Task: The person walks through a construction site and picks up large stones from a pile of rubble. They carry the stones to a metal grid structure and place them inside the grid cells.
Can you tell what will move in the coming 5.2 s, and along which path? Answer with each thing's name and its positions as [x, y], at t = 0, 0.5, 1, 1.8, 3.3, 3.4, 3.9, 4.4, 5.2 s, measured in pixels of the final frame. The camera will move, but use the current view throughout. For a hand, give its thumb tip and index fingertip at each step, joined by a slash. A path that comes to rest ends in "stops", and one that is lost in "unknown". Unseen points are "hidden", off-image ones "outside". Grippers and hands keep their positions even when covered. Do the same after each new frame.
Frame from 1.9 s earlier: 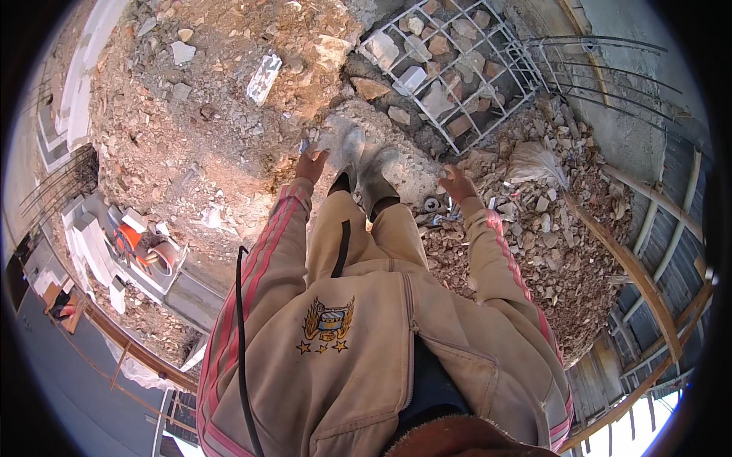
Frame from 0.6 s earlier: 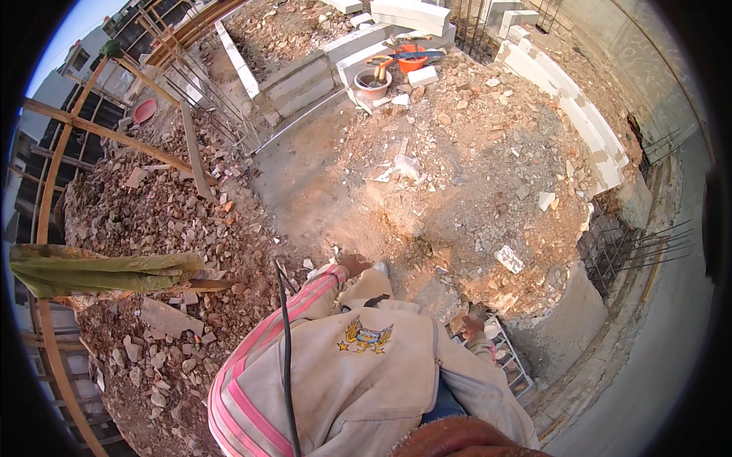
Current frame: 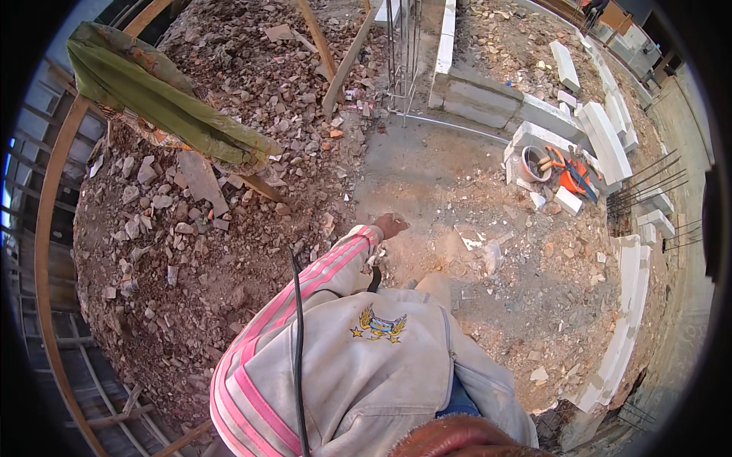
left hand: [407, 226]/[403, 224] [368, 201]/[363, 201] [398, 148]/[395, 152] [462, 86]/[460, 89] [482, 51]/[480, 53] [471, 44]/[470, 46] [464, 16]/[463, 18] outside outside
right hand: [457, 330]/[458, 329] [479, 243]/[481, 242] [500, 214]/[504, 214] [506, 182]/[509, 185] [537, 135]/[536, 140] [548, 118]/[548, 124] [584, 62]/[588, 68] [535, 62]/[535, 64] [524, 24]/[524, 26]

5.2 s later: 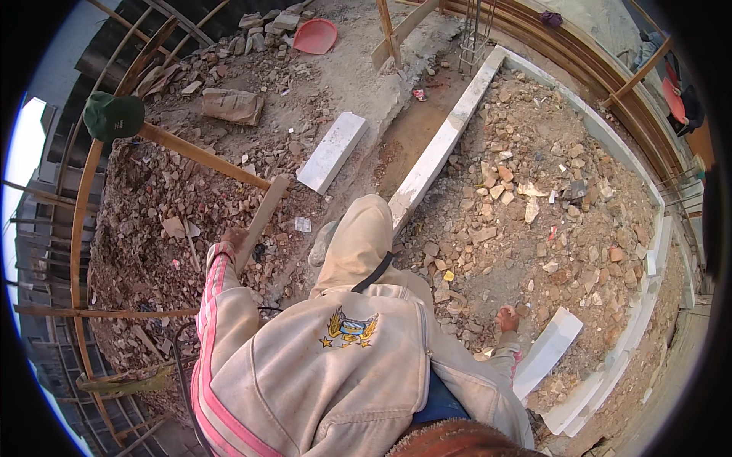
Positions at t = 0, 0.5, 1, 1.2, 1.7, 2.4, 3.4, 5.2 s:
left hand: [242, 247]/[243, 239] [287, 198]/[287, 193] [331, 124]/[329, 129] [326, 130]/[324, 136] [310, 61]/[314, 64] [263, 103]/[267, 106] [281, 52]/[283, 56] [287, 22]/[278, 29]
right hand: [503, 307]/[503, 305] [486, 241]/[490, 237] [495, 117]/[509, 115] [451, 87]/[463, 83] [386, 48]/[391, 46] [330, 1]/[332, 1] outside [293, 17]/[290, 18]

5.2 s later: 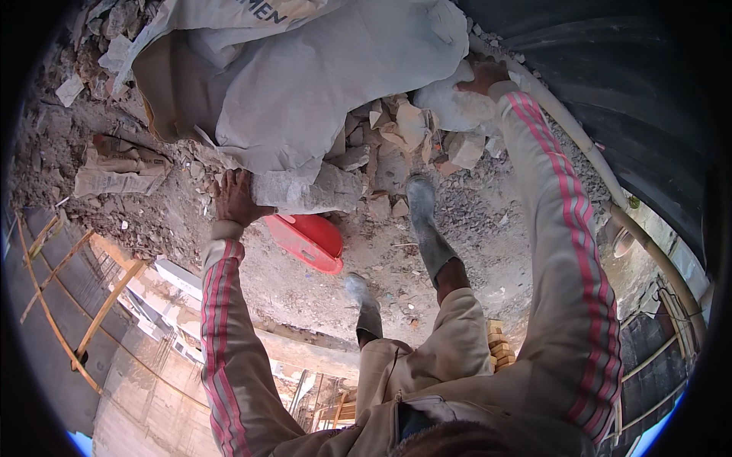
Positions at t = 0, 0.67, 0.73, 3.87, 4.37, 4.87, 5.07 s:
chunky whitish stone block: [303, 189] [306, 212] [306, 212] [213, 363] [224, 368] [219, 376] [212, 373]
long flat grey-beige stone: [460, 101] [445, 123] [445, 123] hidden hidden [152, 294] [152, 299]
left hand: [271, 213]/[246, 173] [292, 242]/[264, 201] [293, 244]/[266, 202] [213, 376]/[218, 376] [218, 380]/[229, 383] [213, 388]/[221, 389] [205, 383]/[212, 382]
right hand: [461, 93]/[473, 63] [468, 129]/[457, 84] [469, 130]/[456, 84] unknown

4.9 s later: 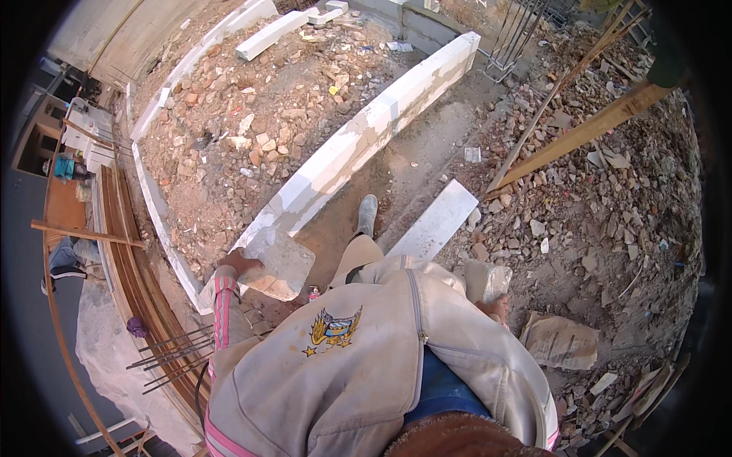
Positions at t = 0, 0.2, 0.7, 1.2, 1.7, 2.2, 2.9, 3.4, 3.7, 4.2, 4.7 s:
chunky whitish stone block: [276, 264] [272, 209] [286, 107] [328, 72] [343, 33] [374, 24] [368, 1] outside outside outside outside
long flat grey-beige stone: [487, 283] [481, 259] [482, 182] [501, 119] [496, 39] outside outside [516, 4] [525, 3] outside [548, 10]
left hand: [260, 268]/[242, 251] [259, 207]/[246, 193] [276, 110]/[263, 101] [317, 64]/[299, 68] [337, 26]/[318, 28] [370, 20]/[359, 22] outside/[350, 1] outside outside outside outside
right hand: [477, 304]/[508, 295] [474, 279]/[507, 271] [475, 199]/[508, 195] [500, 131]/[524, 130] [504, 48]/[519, 40] outside outside [516, 3]/[527, 4] [523, 5]/[533, 6] outside/[543, 2] [548, 13]/[562, 19]

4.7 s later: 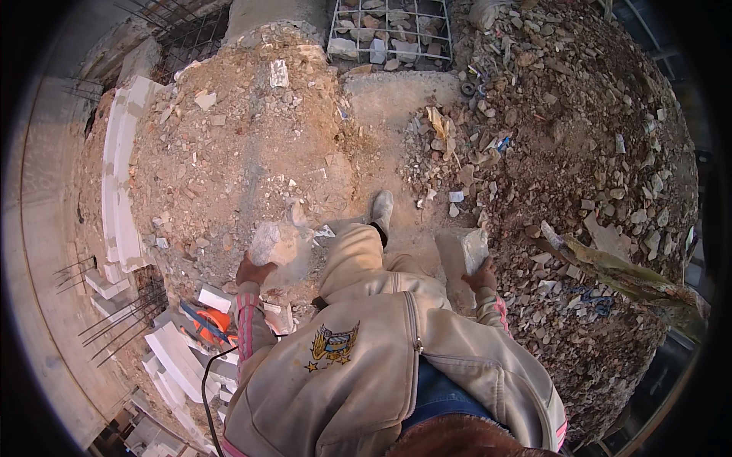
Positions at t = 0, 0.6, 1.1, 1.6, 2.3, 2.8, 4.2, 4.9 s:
chunky whitish stone block: [279, 250] [301, 105] [317, 59] [336, 41] [348, 49] [352, 46] [357, 47] [351, 47]
long flat grey-beige stone: [462, 260] [473, 109] [436, 29] [395, 30] [386, 63] [383, 48] [380, 49] [387, 51]
left hand: [278, 266]/[254, 248] [295, 116]/[266, 108] [316, 66]/[286, 64] [339, 47]/[315, 48] [351, 47]/[330, 49] [351, 49]/[333, 49] [354, 55]/[351, 41] [338, 49]/[332, 47]
right hand: [464, 278]/[495, 254] [481, 133]/[501, 112] [452, 44]/[458, 24] [406, 39]/[402, 22] [399, 71]/[396, 62] [384, 54]/[387, 62] [368, 46]/[363, 45] [385, 40]/[385, 44]

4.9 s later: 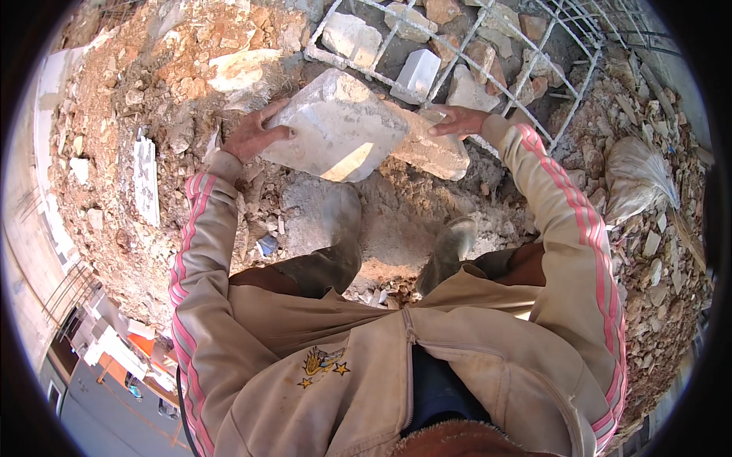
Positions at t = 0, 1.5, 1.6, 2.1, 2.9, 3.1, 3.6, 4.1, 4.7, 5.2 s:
chunky whitish stone block: [334, 126] [306, 108] [308, 111] [306, 98] [313, 108] stops
long flat grey-beige stone: [426, 142] [393, 120] [393, 120] [393, 120] [400, 125] [408, 138] [412, 141] [402, 137] [399, 142] [401, 144]
left hand: [289, 134]/[289, 102] [262, 138]/[257, 124] [268, 143]/[256, 124] [318, 119]/[331, 79] [319, 120]/[339, 97] [329, 138]/[339, 97] [370, 152]/[383, 116] [407, 196]/[430, 160] [415, 190]/[437, 158] [364, 155]/[387, 122]
right hand: [434, 131]/[437, 109] [330, 130]/[328, 92] [328, 125]/[335, 94] [337, 97]/[349, 83] [368, 121]/[382, 100] [433, 143]/[452, 127] [445, 159]/[456, 166] [439, 163]/[436, 174] [449, 147]/[447, 153] [442, 145]/[456, 154]

